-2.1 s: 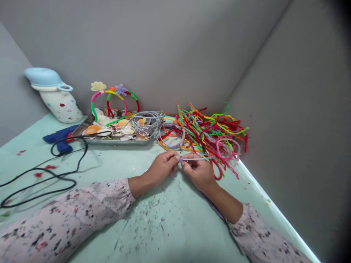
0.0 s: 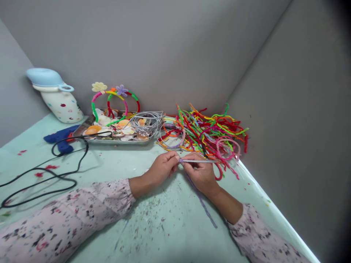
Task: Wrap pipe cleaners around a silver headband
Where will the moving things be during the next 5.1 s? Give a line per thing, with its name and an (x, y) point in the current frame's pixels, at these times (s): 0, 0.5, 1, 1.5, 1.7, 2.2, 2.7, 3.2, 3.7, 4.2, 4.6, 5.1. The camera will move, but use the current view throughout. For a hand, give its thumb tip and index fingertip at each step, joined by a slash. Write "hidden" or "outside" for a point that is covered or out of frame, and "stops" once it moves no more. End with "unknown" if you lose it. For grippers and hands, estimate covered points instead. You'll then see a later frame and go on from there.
silver headband: (197, 161) (197, 162) (197, 162) (196, 159) (195, 154) (196, 156) (195, 154) (195, 152) (194, 149) stops
lavender pipe cleaner: (199, 194) (198, 195) (198, 195) (197, 193) (199, 191) (199, 190) (197, 182) (196, 178) (185, 158) (181, 152) stops
left hand: (181, 157)/(177, 166) (181, 157)/(177, 166) (181, 157)/(177, 166) (180, 155)/(176, 164) (178, 151)/(174, 161) (181, 153)/(179, 165) (179, 152)/(176, 164) (180, 151)/(176, 162) (179, 152)/(178, 157) (178, 151)/(179, 156) (179, 153)/(178, 155) (178, 154)/(180, 153)
right hand: (185, 162)/(181, 161) (184, 162)/(181, 161) (186, 162)/(182, 161) (183, 162)/(181, 158) (194, 156)/(190, 156) (194, 156)/(190, 159) (192, 157)/(188, 158) (193, 155)/(187, 156) (193, 155)/(186, 157) (193, 154)/(187, 156) stops

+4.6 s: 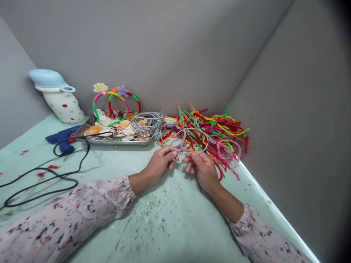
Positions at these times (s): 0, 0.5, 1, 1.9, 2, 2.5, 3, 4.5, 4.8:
lavender pipe cleaner: (180, 150) (180, 151) (182, 150) (185, 149) (186, 149) (186, 149) (189, 147) (193, 151) (195, 153)
left hand: (179, 152)/(179, 154) (178, 153)/(180, 153) (180, 156)/(180, 156) (184, 158)/(184, 156) (184, 158)/(184, 156) (183, 159)/(182, 158) (185, 160)/(184, 157) (183, 159)/(185, 157) (183, 161)/(186, 160)
right hand: (193, 152)/(187, 156) (193, 152)/(188, 155) (194, 153)/(187, 151) (193, 152)/(190, 147) (193, 152)/(190, 147) (193, 153)/(189, 149) (194, 152)/(191, 148) (193, 151)/(191, 155) (193, 152)/(190, 154)

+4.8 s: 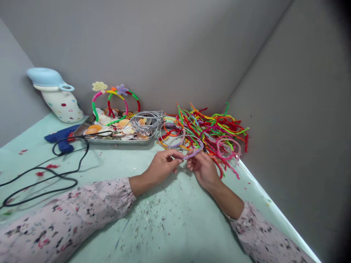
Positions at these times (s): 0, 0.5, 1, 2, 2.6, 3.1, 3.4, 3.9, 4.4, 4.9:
lavender pipe cleaner: (195, 153) (200, 142) (207, 146) (205, 145) (207, 146) (212, 158) (213, 164) (213, 161) (214, 163) (215, 163)
left hand: (183, 161)/(186, 160) (183, 159)/(182, 156) (182, 159)/(182, 157) (180, 154)/(181, 159) (182, 155)/(179, 163) (184, 157)/(180, 165) (183, 157)/(179, 165) (182, 158)/(179, 163) stops
right hand: (193, 152)/(190, 154) (186, 158)/(185, 151) (188, 155)/(186, 159) (188, 155)/(186, 159) stops

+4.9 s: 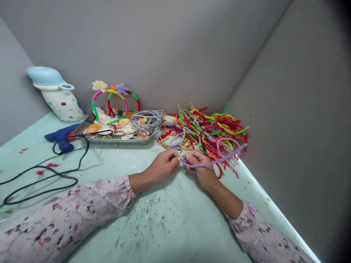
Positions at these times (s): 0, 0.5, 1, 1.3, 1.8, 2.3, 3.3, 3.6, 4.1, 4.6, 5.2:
lavender pipe cleaner: (215, 162) (214, 162) (214, 163) (213, 165) (207, 193) (204, 193) (206, 195) (204, 193) (201, 192) (186, 191) (189, 191)
left hand: (182, 159)/(180, 163) (181, 159)/(180, 163) (179, 159)/(179, 163) (179, 160)/(179, 163) (181, 155)/(180, 159) (180, 156)/(179, 156) (180, 154)/(180, 157) (180, 154)/(180, 156) (179, 153)/(178, 154) (173, 145)/(172, 148) (169, 148)/(169, 150)
right hand: (186, 154)/(186, 161) (186, 154)/(186, 161) (186, 154)/(186, 161) (186, 155)/(186, 161) (181, 160)/(182, 155) (180, 160)/(178, 160) (182, 160)/(179, 160) (182, 160)/(179, 159) (181, 159)/(178, 158) (172, 153)/(170, 152) (170, 154)/(168, 153)

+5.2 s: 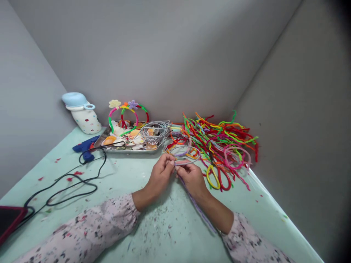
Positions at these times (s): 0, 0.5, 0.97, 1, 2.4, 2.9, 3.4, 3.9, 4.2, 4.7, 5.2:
silver headband: (186, 157) (186, 158) (185, 159) (185, 159) (181, 156) stops
lavender pipe cleaner: (195, 203) (193, 200) (193, 201) (193, 201) (193, 193) (192, 195) stops
left hand: (174, 160)/(175, 161) (173, 160)/(173, 162) (172, 160)/(171, 162) (172, 160)/(171, 162) (177, 166)/(176, 164) (179, 167)/(179, 169) (176, 165)/(178, 169) (177, 165)/(176, 170) (176, 165)/(175, 171) (179, 167)/(179, 170) (177, 165)/(177, 168)
right hand: (176, 166)/(174, 164) (175, 166)/(173, 165) (174, 167)/(171, 165) (173, 167)/(171, 165) (182, 163)/(179, 164) (188, 158)/(184, 162) (187, 160)/(184, 162) (186, 162)/(183, 163) (185, 162)/(183, 163) (186, 161)/(184, 163) (180, 165)/(180, 162)

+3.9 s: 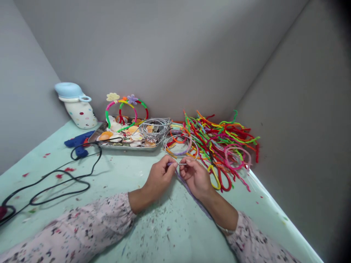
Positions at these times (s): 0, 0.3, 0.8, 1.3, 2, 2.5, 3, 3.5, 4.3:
silver headband: (180, 153) (181, 152) (180, 155) (181, 153) (182, 155) (187, 160) (189, 164) (190, 169) (191, 170)
lavender pipe cleaner: (193, 196) (194, 196) (193, 196) (192, 196) (194, 198) (200, 200) (200, 202) (197, 205) (197, 207)
left hand: (177, 163)/(176, 169) (177, 164)/(175, 170) (179, 165)/(179, 169) (178, 163)/(178, 167) (175, 160)/(176, 161) (175, 160)/(177, 163) (177, 160)/(174, 171) stops
right hand: (187, 161)/(184, 161) (186, 161)/(183, 162) (187, 159)/(184, 161) (180, 163)/(181, 161) (175, 166)/(174, 165) (178, 166)/(177, 171) (178, 167)/(180, 172) (176, 168)/(177, 171) (177, 168)/(175, 170)

